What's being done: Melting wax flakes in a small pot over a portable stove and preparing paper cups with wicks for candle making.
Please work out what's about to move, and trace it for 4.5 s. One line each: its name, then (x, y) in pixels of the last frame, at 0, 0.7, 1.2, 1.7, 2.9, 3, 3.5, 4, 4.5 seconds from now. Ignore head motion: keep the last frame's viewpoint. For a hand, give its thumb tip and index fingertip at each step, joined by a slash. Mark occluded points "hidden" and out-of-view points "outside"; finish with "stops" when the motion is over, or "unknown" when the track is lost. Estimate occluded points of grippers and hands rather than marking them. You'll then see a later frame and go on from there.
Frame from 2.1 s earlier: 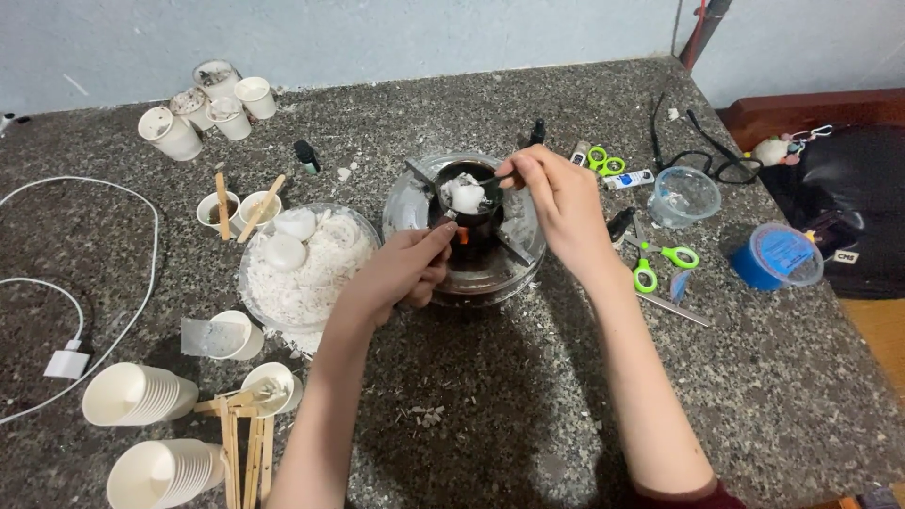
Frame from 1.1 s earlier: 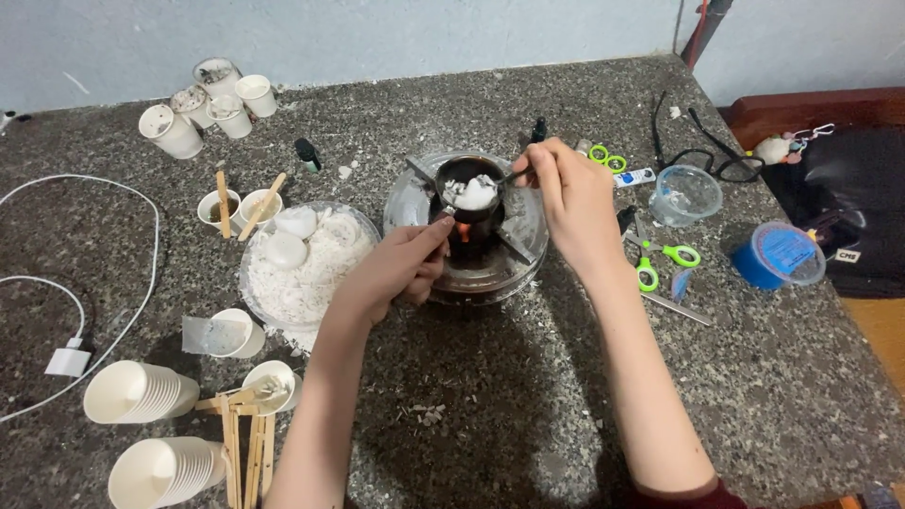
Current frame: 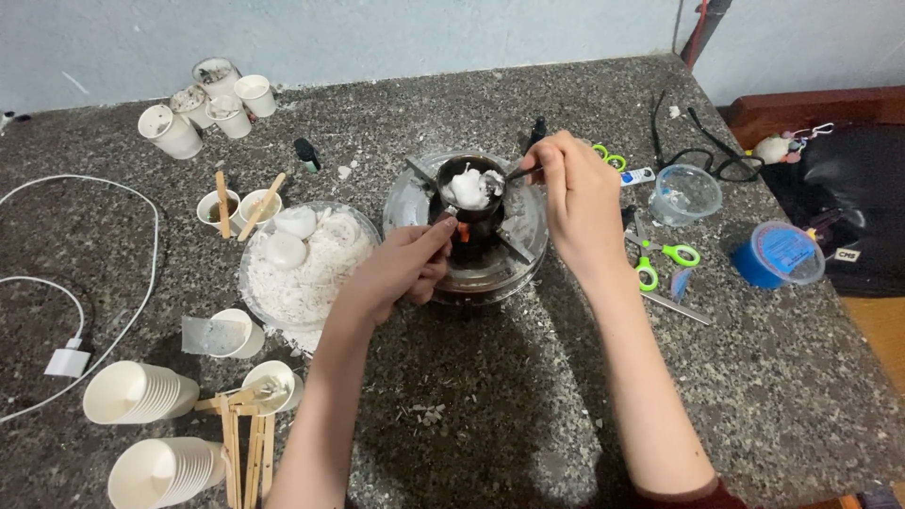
metal spoon: (513, 175) (514, 183) (507, 175) (507, 187) (511, 176) (521, 166) (512, 173) (529, 150) (523, 163)
right hand: (549, 139)/(526, 166) (538, 146)/(518, 176) (533, 144)/(518, 169) (529, 153)/(509, 181) (551, 138)/(525, 168) (580, 129)/(546, 155) (538, 156)/(528, 163) (575, 130)/(558, 135) (571, 134)/(550, 146)

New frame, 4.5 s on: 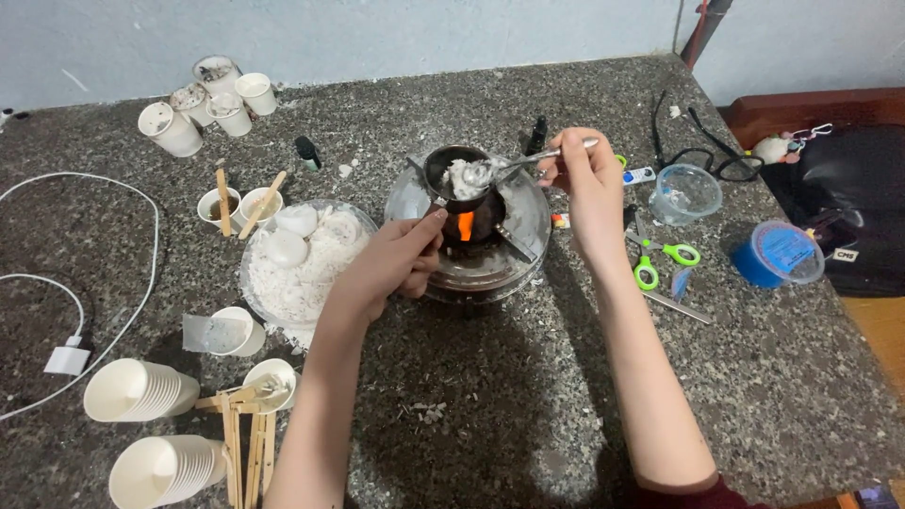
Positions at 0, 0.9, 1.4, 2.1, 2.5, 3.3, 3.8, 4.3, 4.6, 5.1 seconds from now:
metal spoon: (526, 160) (514, 157) (520, 163) (508, 171) (518, 162) (518, 169) (514, 166) (513, 168) (498, 179) (501, 183)
right hand: (574, 131)/(554, 143) (554, 138)/(536, 152) (564, 135)/(537, 158) (538, 147)/(520, 164) (562, 131)/(535, 153) (550, 140)/(529, 165) (565, 132)/(537, 155) (548, 138)/(528, 161) (524, 151)/(506, 173) (541, 145)/(525, 168)

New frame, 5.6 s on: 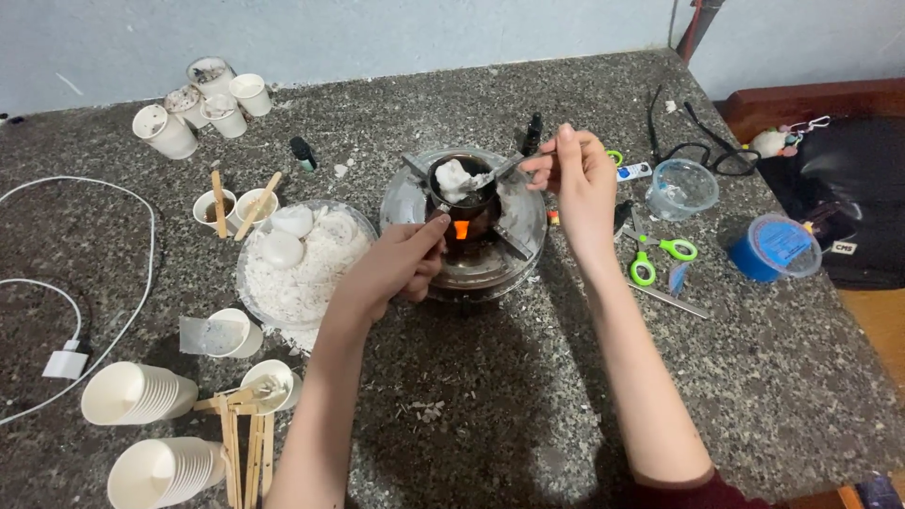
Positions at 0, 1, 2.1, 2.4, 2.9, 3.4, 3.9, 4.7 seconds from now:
metal spoon: (506, 168) (506, 170) (509, 177) (506, 176) (500, 175) (486, 176) (503, 177) (505, 159)
right hand: (571, 126)/(545, 150) (561, 139)/(525, 164) (535, 146)/(514, 169) (529, 149)/(509, 172) (532, 149)/(509, 172) (517, 153)/(500, 174) (539, 138)/(521, 165) (556, 133)/(528, 151)

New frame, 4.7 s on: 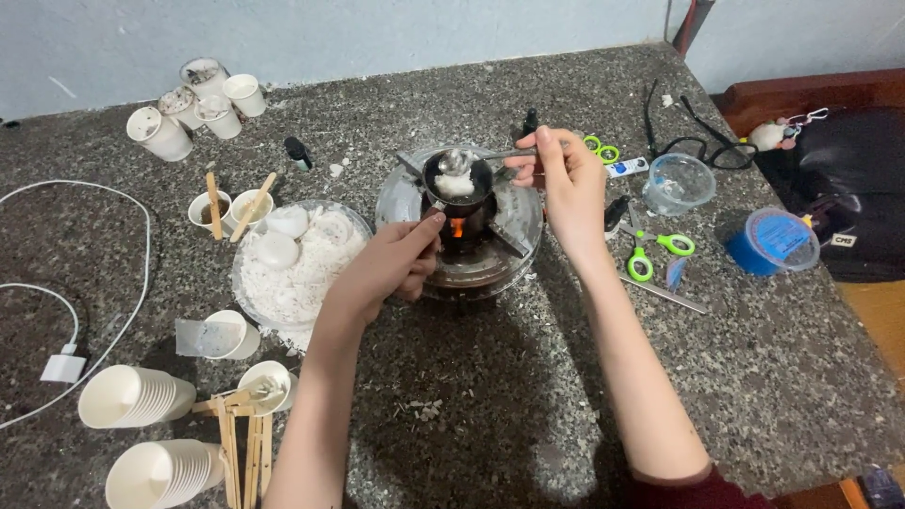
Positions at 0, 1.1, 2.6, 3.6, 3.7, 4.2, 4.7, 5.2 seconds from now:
metal spoon: (498, 156) (498, 178) (502, 162) (488, 161) (488, 163) (494, 172) (505, 166) (504, 166)
right hand: (548, 128)/(521, 147) (527, 146)/(509, 168) (549, 129)/(520, 155) (528, 137)/(506, 156) (526, 139)/(504, 158) (528, 141)/(507, 163) (545, 125)/(522, 155) (555, 122)/(528, 151)

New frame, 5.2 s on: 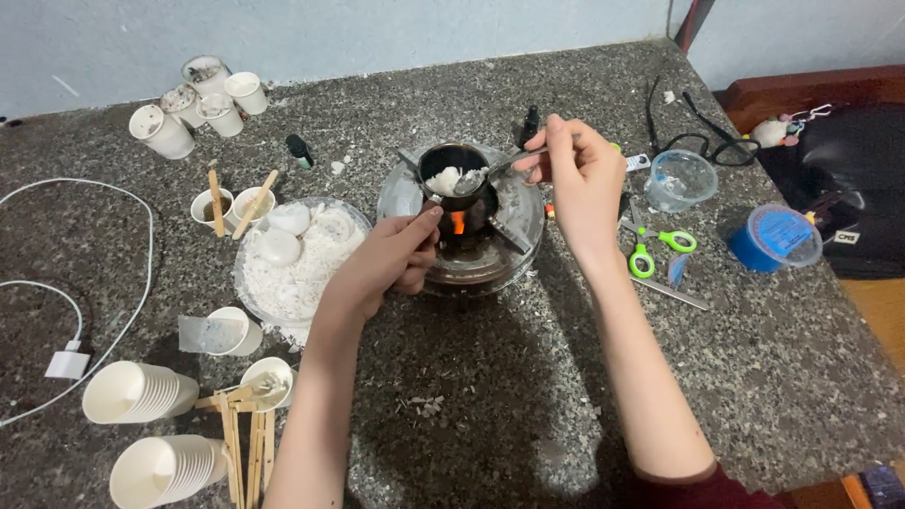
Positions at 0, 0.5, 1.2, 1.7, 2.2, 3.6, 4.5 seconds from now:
small dark metal pot: (454, 181) (456, 181) (458, 182) (447, 119) (452, 159) (458, 178) (457, 172)
metal spoon: (506, 163) (503, 156) (505, 155) (524, 90) (518, 159) (509, 176) (510, 165)
left hand: (437, 207)/(434, 246) (437, 209)/(436, 246) (442, 211)/(441, 244) (432, 145)/(419, 187) (444, 181)/(447, 213) (450, 204)/(453, 236) (442, 197)/(448, 229)
right hand: (557, 118)/(530, 147) (540, 126)/(516, 147) (552, 119)/(522, 143) (583, 73)/(540, 81) (568, 145)/(533, 152) (554, 157)/(519, 168) (455, 321)/(449, 312)

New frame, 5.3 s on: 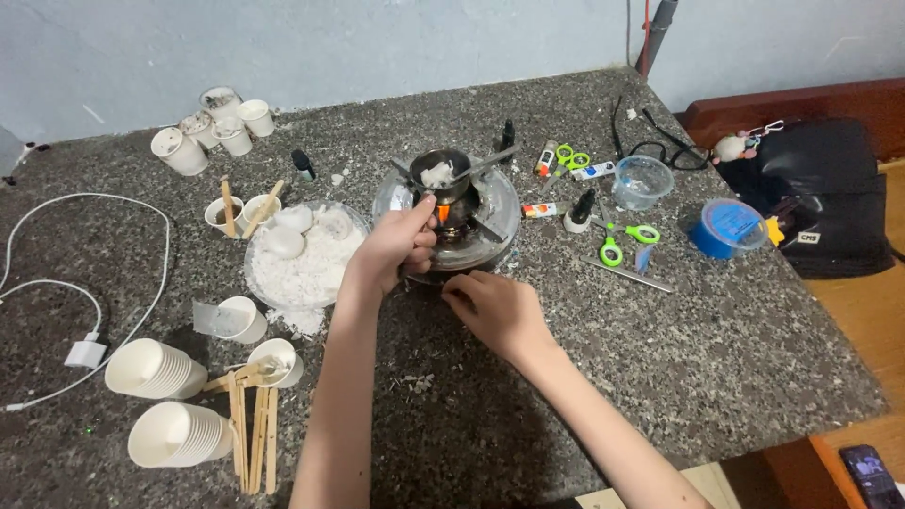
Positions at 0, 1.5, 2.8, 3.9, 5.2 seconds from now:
right hand: (450, 297)/(453, 290) (486, 141)/(478, 149) (503, 129)/(487, 137) (503, 136)/(488, 144) (505, 149)/(488, 160)

